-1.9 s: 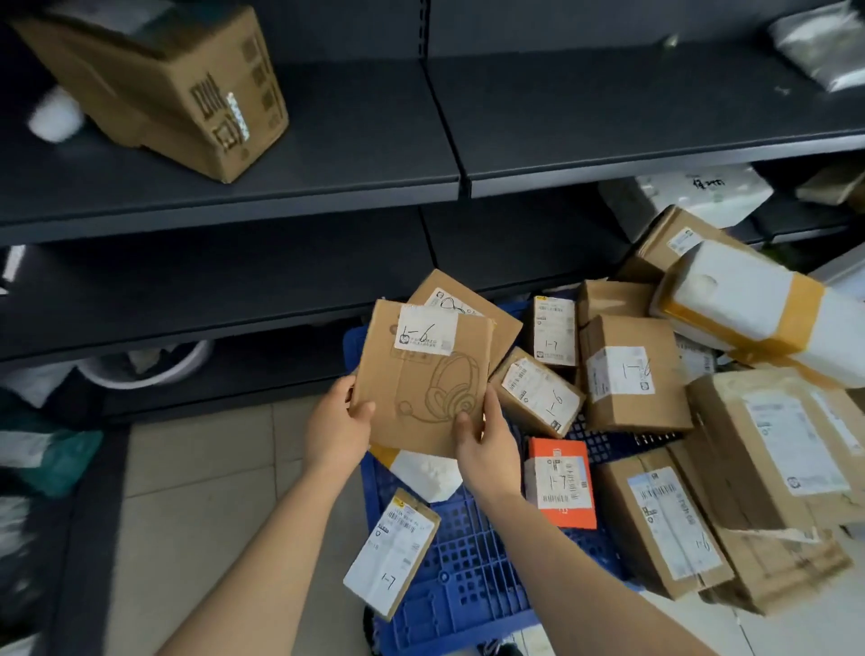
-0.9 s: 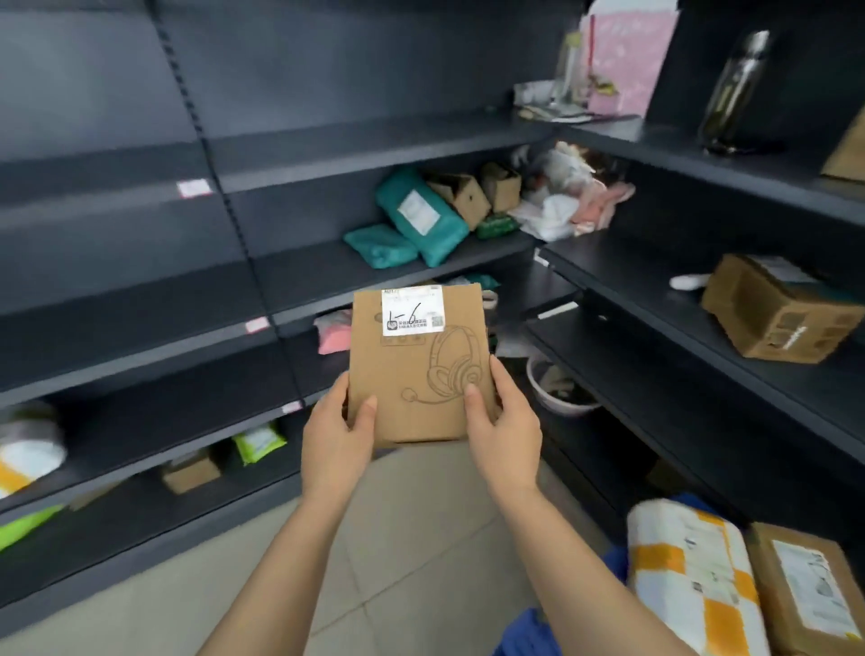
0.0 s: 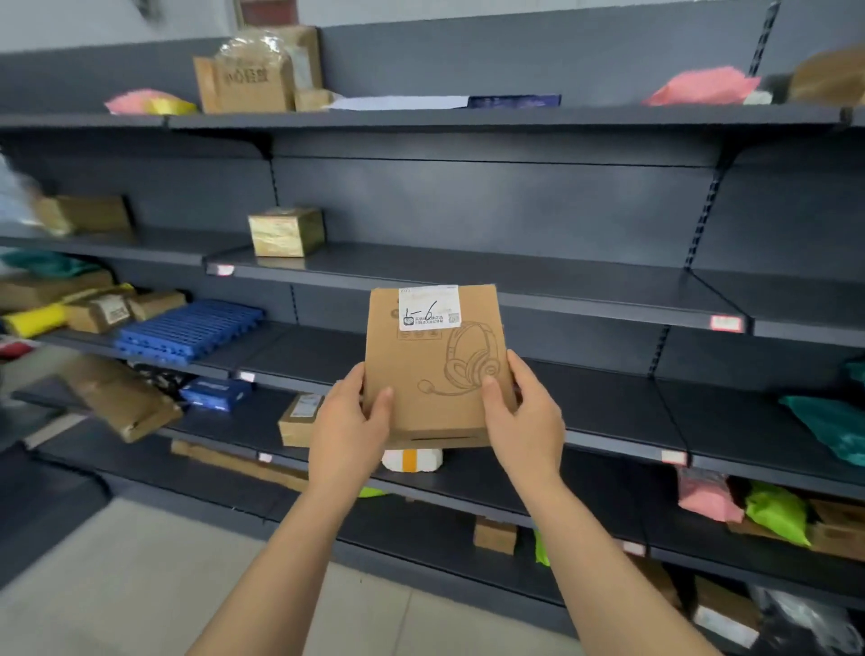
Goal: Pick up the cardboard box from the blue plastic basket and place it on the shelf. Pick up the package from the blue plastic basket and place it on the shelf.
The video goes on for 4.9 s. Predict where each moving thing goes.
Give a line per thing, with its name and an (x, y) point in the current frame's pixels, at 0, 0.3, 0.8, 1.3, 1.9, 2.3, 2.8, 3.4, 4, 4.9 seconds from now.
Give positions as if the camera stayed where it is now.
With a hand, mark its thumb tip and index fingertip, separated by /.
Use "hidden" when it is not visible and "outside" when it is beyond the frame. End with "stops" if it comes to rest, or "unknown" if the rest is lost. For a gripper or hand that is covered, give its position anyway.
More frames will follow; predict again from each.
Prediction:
cardboard box with headphone drawing: (438, 363) (377, 293) (339, 237) (345, 249) (349, 243) stops
left hand: (389, 384)/(379, 363) (330, 298)/(318, 281) (315, 235)/(295, 215) (319, 245)/(311, 231) (317, 246)/(319, 225) (339, 267)/(348, 243) (426, 334)/(447, 307) (705, 639)/(762, 607) outside unknown
right hand: (488, 374)/(507, 345) (408, 286)/(427, 264) (349, 224)/(362, 212) (333, 242)/(356, 225) (354, 251)/(364, 221) (378, 274)/(391, 247) (469, 371)/(501, 345) outside unknown

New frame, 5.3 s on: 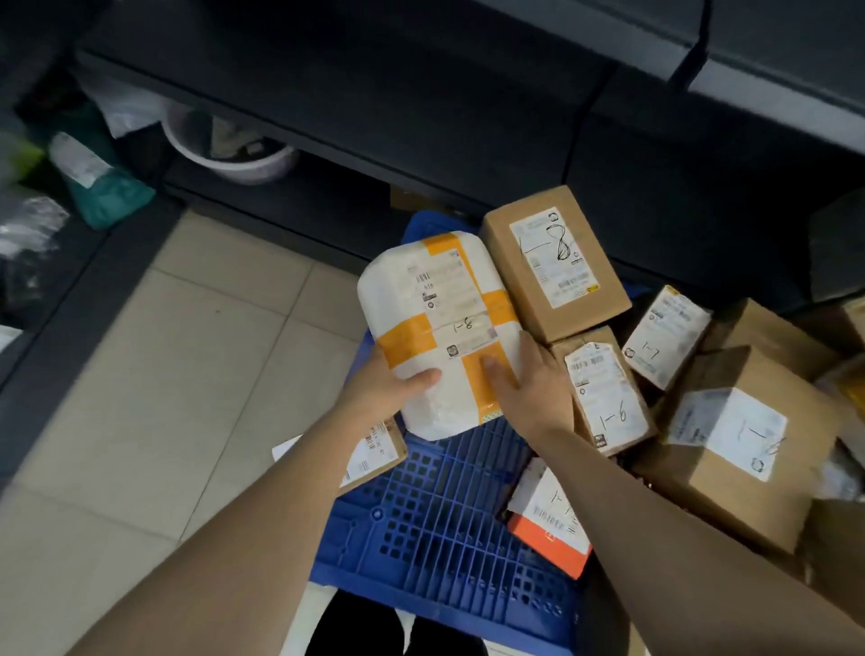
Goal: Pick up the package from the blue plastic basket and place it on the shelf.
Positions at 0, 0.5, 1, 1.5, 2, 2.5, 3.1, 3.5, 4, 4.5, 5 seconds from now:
white foam package with orange tape: (441, 331) (438, 316) outside hidden hidden outside outside outside outside stops
left hand: (436, 371)/(402, 342) (421, 385)/(381, 331) outside unknown
right hand: (487, 352)/(516, 337) (505, 371)/(532, 335) outside/(38, 404) unknown

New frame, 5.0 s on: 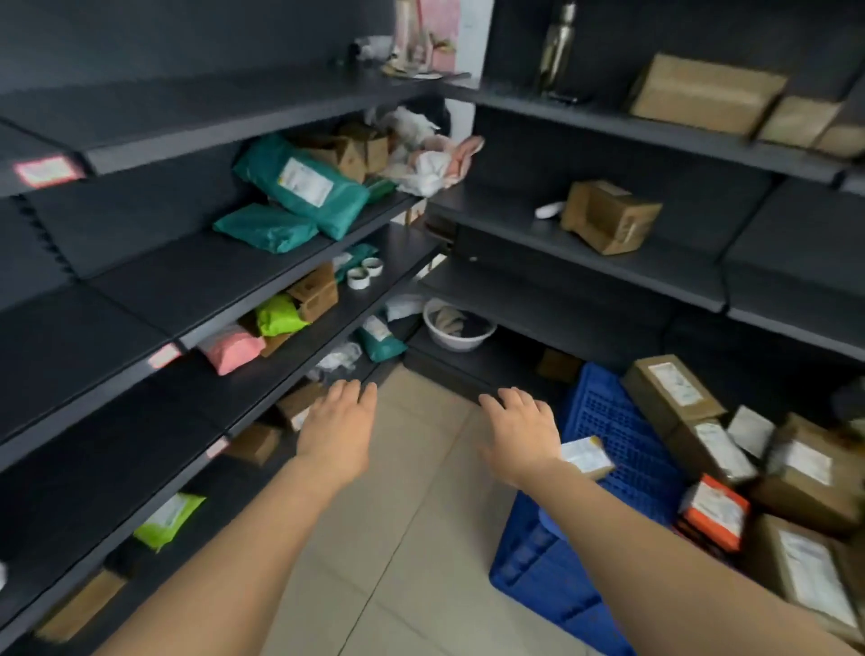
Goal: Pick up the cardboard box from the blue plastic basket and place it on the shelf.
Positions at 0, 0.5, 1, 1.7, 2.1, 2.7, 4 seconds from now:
small cardboard box with large 1-8 on its label: (672, 394) (672, 394) (672, 394) (670, 387) (670, 354) (591, 328) (153, 474)
left hand: (361, 435)/(371, 373) (610, 381)/(618, 336) (688, 388)/(676, 355) (684, 406)/(666, 394) (676, 376)/(657, 354) (601, 359)/(583, 331) (159, 518)/(88, 515)
right hand: (476, 437)/(480, 395) (701, 407)/(713, 376) (741, 398)/(750, 379) (697, 398)/(704, 398) (703, 369)/(705, 357) (629, 341)/(621, 317) (194, 467)/(181, 428)

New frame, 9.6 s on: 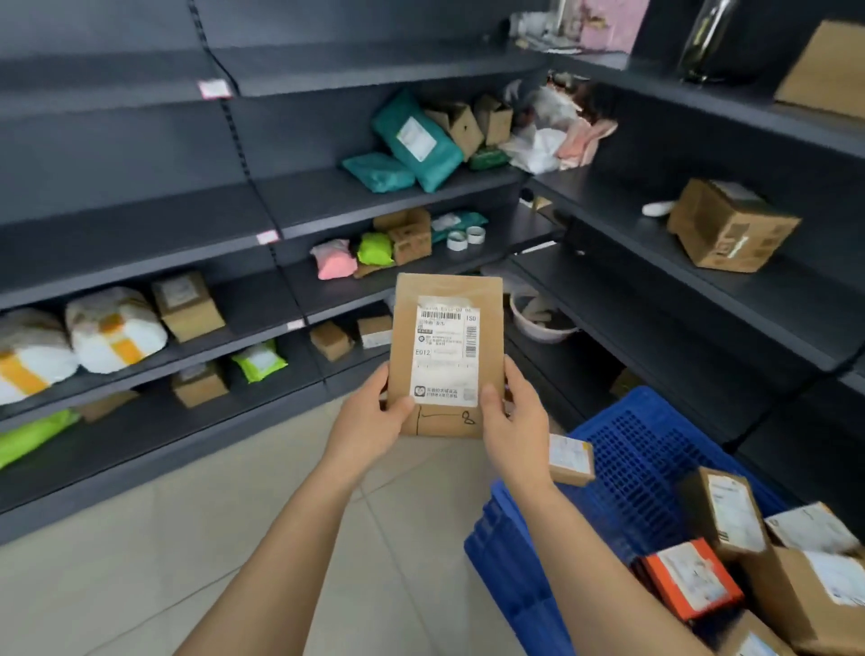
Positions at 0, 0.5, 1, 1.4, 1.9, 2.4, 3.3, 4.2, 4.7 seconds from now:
cardboard box with 1-8 written below its label: (446, 354) (318, 275) (258, 279) (247, 282) (234, 289) (225, 290) stops
left hand: (411, 394)/(412, 356) (302, 314)/(275, 281) (248, 301)/(229, 285) (252, 312)/(226, 290) (234, 305)/(214, 290) (221, 313)/(204, 289) (270, 327)/(275, 295) (566, 424)/(594, 374) (760, 527)/(801, 487)
right hand: (487, 386)/(488, 351) (353, 292)/(361, 267) (283, 289)/(290, 267) (260, 299)/(260, 273) (251, 303)/(252, 277) (250, 302)/(242, 279) (328, 326)/(331, 298) (637, 475)/(672, 437) (849, 613)/outside

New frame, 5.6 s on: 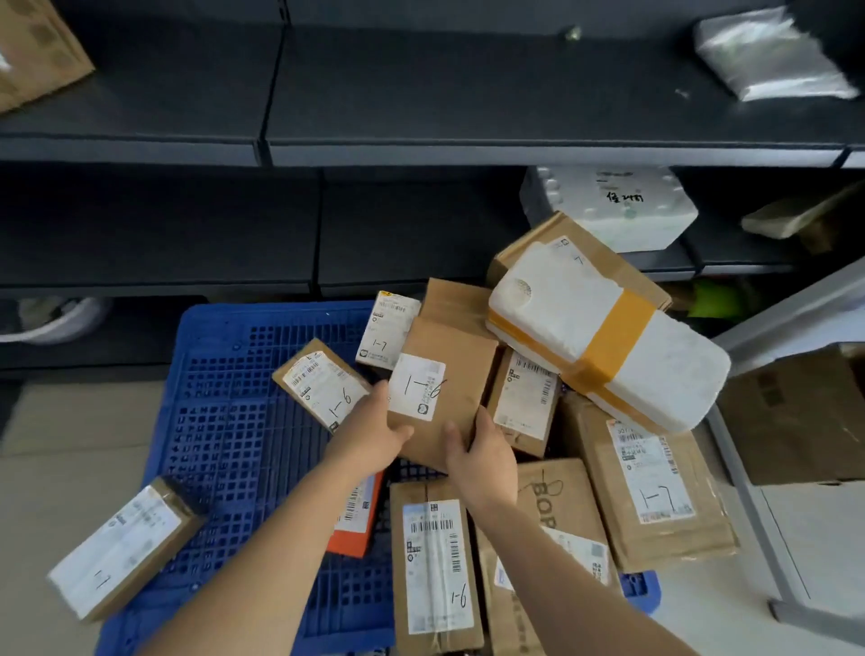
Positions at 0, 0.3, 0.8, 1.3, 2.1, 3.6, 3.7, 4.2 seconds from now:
plain cardboard box with 1-6 label on one edge: (439, 390) (414, 384) outside hidden hidden hidden hidden hidden
left hand: (411, 424)/(400, 391) (398, 435)/(376, 388) outside unknown
right hand: (450, 421)/(461, 423) (447, 407)/(457, 374) (108, 581)/(115, 485) unknown

